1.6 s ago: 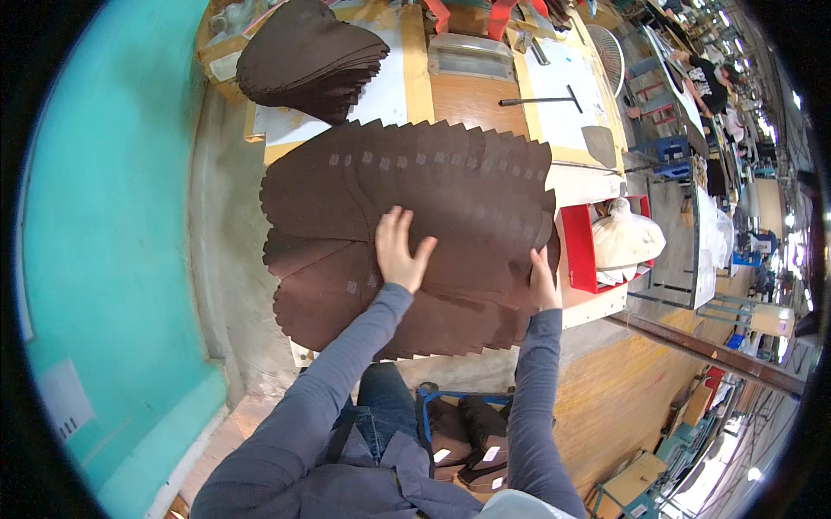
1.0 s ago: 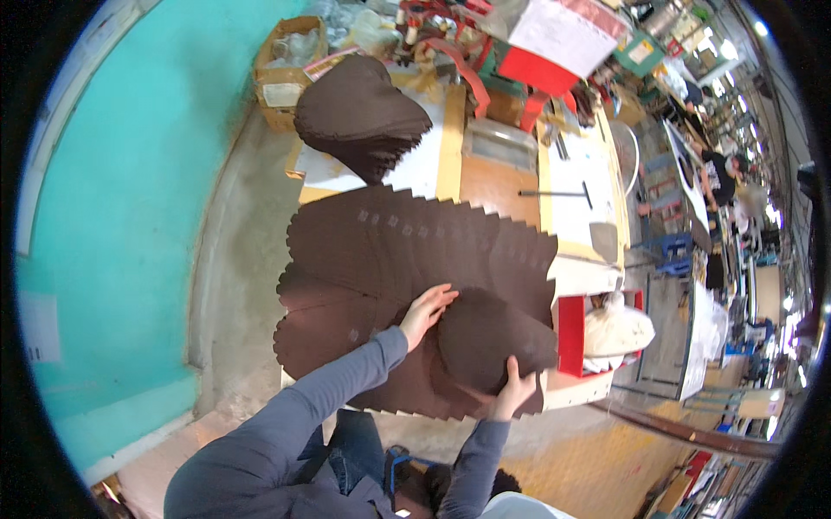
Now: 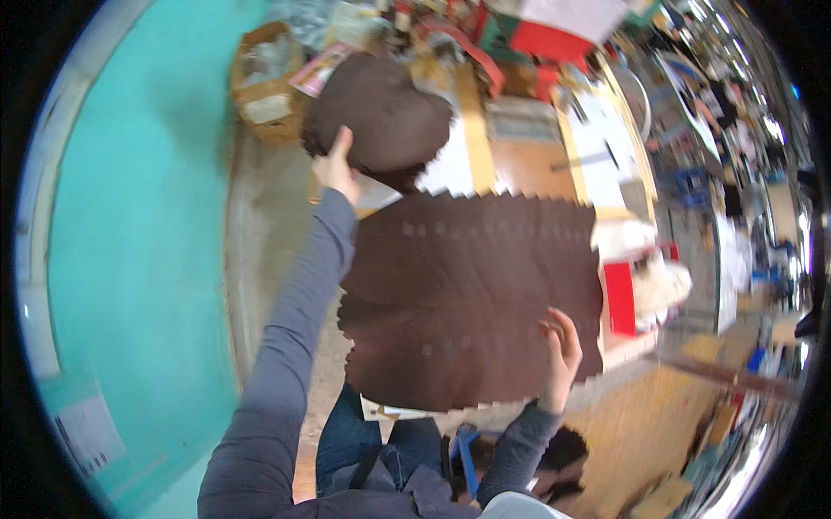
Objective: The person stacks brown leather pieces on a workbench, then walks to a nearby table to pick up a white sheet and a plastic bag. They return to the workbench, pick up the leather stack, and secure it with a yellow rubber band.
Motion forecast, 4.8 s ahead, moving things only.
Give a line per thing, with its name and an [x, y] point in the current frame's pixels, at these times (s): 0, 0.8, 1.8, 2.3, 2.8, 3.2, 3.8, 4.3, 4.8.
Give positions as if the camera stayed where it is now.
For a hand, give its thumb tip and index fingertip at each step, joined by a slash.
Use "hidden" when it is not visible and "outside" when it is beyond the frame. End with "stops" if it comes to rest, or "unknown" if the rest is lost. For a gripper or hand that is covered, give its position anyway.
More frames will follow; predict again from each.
bunch of brown leather pieces: [474, 247] [478, 249] [524, 257] [573, 275] [580, 262] [381, 112] [376, 123] stops
bunch of brown leather pieces: [461, 357] [461, 357] [461, 357] [461, 357] [461, 357] [461, 357] [477, 358] [478, 355] [486, 361]
left hand: [346, 127]/[336, 135] [412, 302]/[417, 270] [500, 260]/[467, 229] [517, 257]/[493, 235] [549, 300]/[528, 264] [355, 147]/[344, 144] [351, 355]/[338, 343] [360, 353]/[335, 344] [398, 356]/[375, 351]
right hand: [553, 329]/[555, 310] [587, 237]/[589, 240] [590, 256]/[579, 250] [586, 295]/[600, 276] [614, 293]/[627, 263] [553, 250]/[580, 206] [583, 321]/[596, 317] [585, 318]/[594, 322] [598, 334]/[594, 326]

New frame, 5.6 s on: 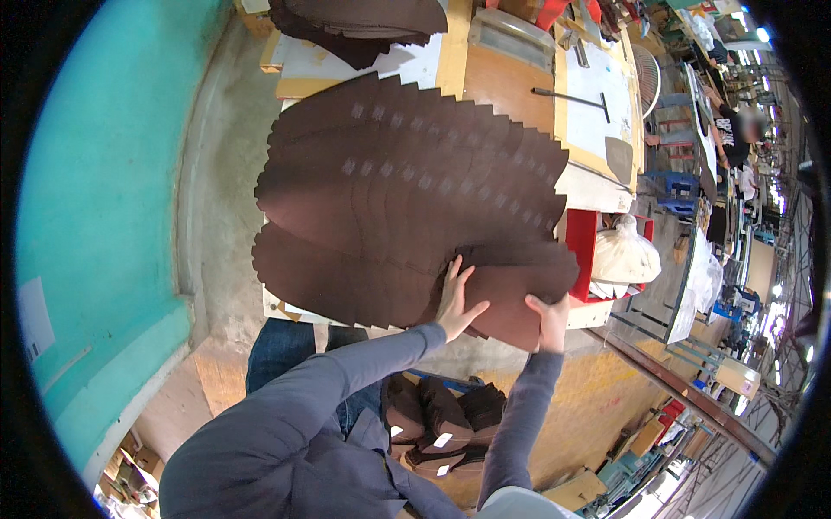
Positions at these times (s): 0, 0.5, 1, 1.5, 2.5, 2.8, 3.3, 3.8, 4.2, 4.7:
bunch of brown leather pieces: [517, 288] [546, 324] outside [366, 7] stops
bunch of brown leather pieces: [409, 201] [409, 201] [409, 201] [415, 205] [466, 224] [484, 240] [513, 236] [508, 242] [502, 241] [525, 257]
left hand: [489, 307]/[470, 264] [498, 317]/[504, 230] outside [279, 143]/[266, 129] [458, 216]/[451, 190] [407, 176]/[388, 148] [468, 220]/[468, 201] [498, 213]/[507, 186] [484, 196]/[485, 173] [457, 207]/[454, 176]
right hand: [527, 302]/[551, 277] [593, 340]/[609, 294] [569, 246]/[563, 213] [539, 234]/[552, 237] [524, 262]/[526, 251] [522, 256]/[514, 246] [542, 255]/[536, 259] [533, 259]/[528, 251] [535, 254]/[531, 250] [542, 301]/[550, 280]

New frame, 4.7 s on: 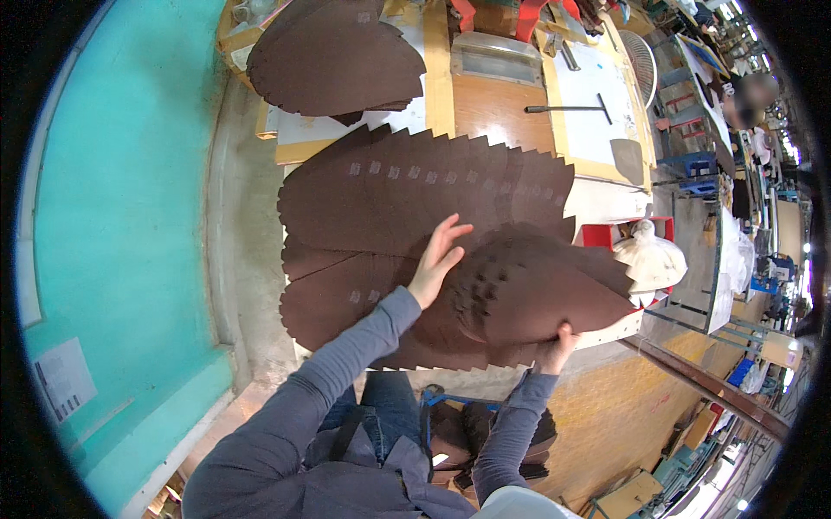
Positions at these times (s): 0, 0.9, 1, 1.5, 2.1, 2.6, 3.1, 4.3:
bunch of brown leather pieces: [539, 288] [320, 46] [310, 46] [317, 27] [315, 15] stops
bunch of brown leather pieces: [422, 188] [422, 188] [422, 188] [422, 188] [422, 188] [434, 201] [444, 201] [498, 235]
left hand: [463, 251]/[459, 218] [297, 74]/[270, 69] [288, 76]/[266, 77] [331, 79]/[324, 45] [277, 77]/[281, 50] [333, 210]/[316, 184] [405, 252]/[408, 208] [482, 216]/[443, 189]
right hand: [562, 328]/[570, 304] [441, 35]/[518, 15] [420, 54]/[488, 54] [445, 76]/[424, 57] [408, 192]/[425, 180] [549, 241]/[565, 231] [554, 227]/[563, 208] [530, 250]/[529, 239]

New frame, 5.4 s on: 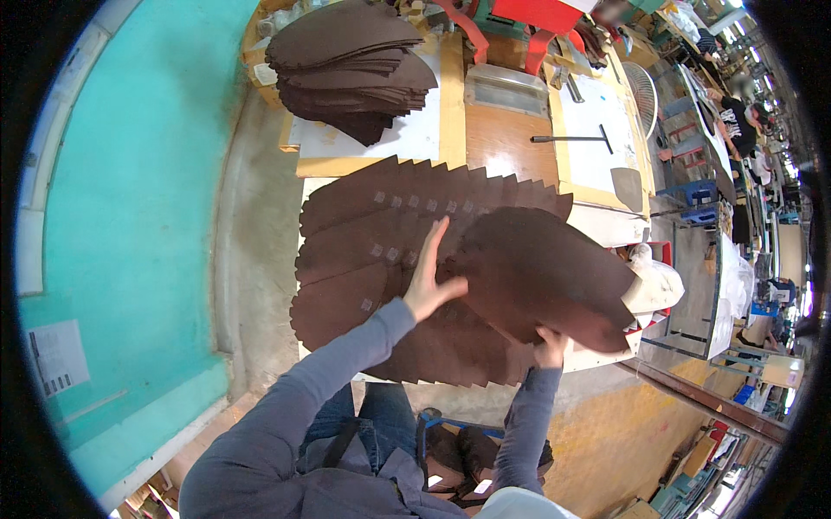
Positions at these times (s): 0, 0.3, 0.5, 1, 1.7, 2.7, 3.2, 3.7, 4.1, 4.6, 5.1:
bunch of brown leather pieces: [545, 279] [523, 364] [522, 336] [343, 25] [352, 89] [352, 89] [352, 89] [352, 89] [352, 89] [352, 89] hidden
bunch of brown leather pieces: [422, 340] [422, 340] [422, 340] [422, 340] [427, 328] [440, 341] [451, 341] [490, 354] [518, 402] [494, 277] [355, 45]
left hand: [469, 286]/[443, 223] [481, 367]/[497, 313] [472, 367]/[487, 326] [306, 35]/[300, 30] [312, 294]/[294, 275] [362, 314]/[331, 293] [400, 321]/[369, 295] [472, 344]/[460, 307] [450, 398]/[448, 315] [439, 328]/[430, 281] [332, 54]/[329, 47]
right hand: [537, 329]/[549, 305] [555, 357]/[558, 330] [537, 349]/[551, 314] [501, 326]/[510, 302] [552, 327]/[569, 322] [556, 346]/[562, 328] [543, 346]/[543, 338] [505, 371]/[514, 350] [549, 383]/[566, 358] [543, 359]/[549, 299] [494, 332]/[490, 322]

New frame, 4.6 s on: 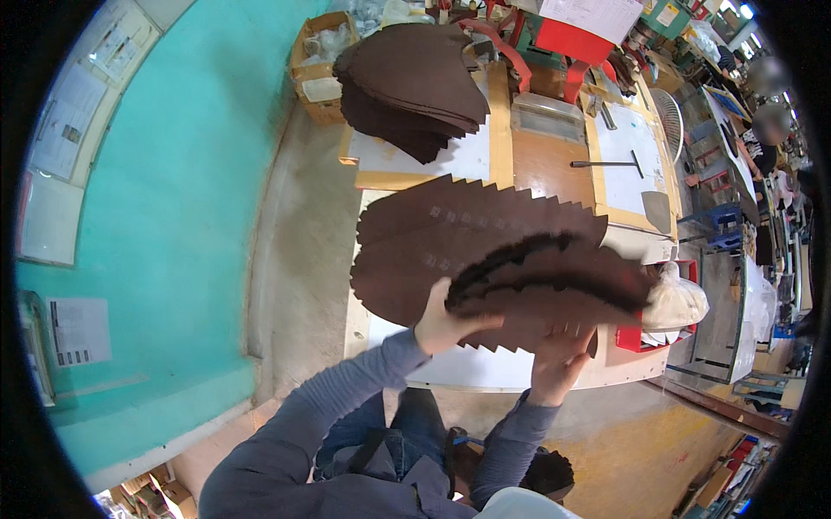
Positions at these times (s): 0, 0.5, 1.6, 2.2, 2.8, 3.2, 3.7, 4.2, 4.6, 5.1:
bunch of brown leather pieces: [545, 283] [420, 69] [414, 70] [414, 70] [414, 70] hidden hidden hidden hidden hidden
bunch of brown leather pieces: [448, 272] [448, 272] [504, 301] [540, 331] [542, 381] [496, 100] [419, 71] stops
bunch of brown leather pieces: [480, 215] [480, 215] [480, 215] [480, 215] [480, 215] [480, 215] [493, 240] [483, 242] [492, 243] [489, 275]
left hand: [499, 323]/[493, 281] [401, 76]/[397, 69] [431, 268]/[416, 249] [523, 318]/[519, 290] [515, 358]/[531, 334] [454, 128]/[434, 109] [374, 190]/[370, 183] [385, 221]/[365, 207] [407, 231]/[389, 216] [419, 272]/[405, 250]
right hand: [587, 357]/[591, 307] [537, 343]/[533, 334] [582, 318]/[595, 306] [544, 352]/[571, 339] [578, 372]/[596, 353] [570, 300]/[581, 276] [586, 277]/[594, 277] [586, 259]/[587, 269] [570, 246]/[569, 262] [509, 293]/[512, 283]

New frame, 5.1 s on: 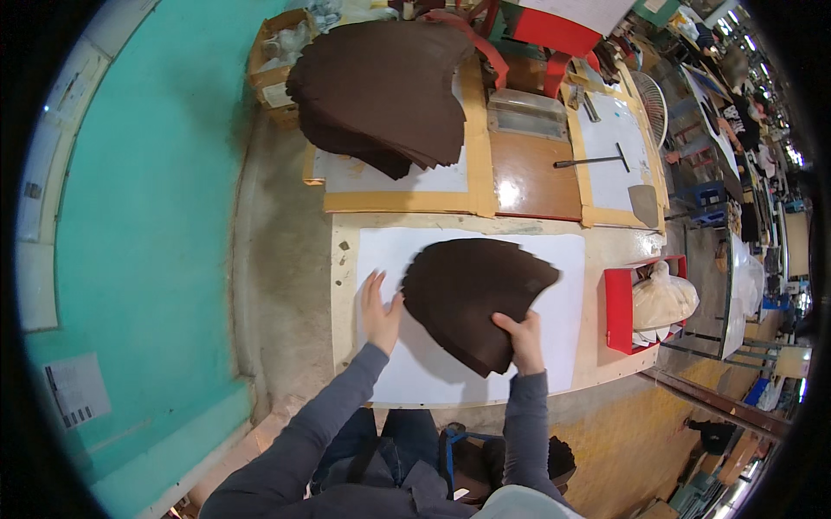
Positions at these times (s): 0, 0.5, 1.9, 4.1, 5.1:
bunch of brown leather pieces: [474, 298] [449, 35] [398, 57] hidden hidden
large white sheet: [454, 357] [454, 357] [445, 386] outside [699, 486]
left hand: [400, 296]/[383, 273] [392, 382]/[378, 367] [289, 410]/[293, 399] [597, 452]/[604, 446] [675, 426]/[676, 419]
right hand: [496, 316]/[498, 302] [502, 55]/[504, 47] [369, 372]/[394, 349] outside [629, 505]/[634, 500]

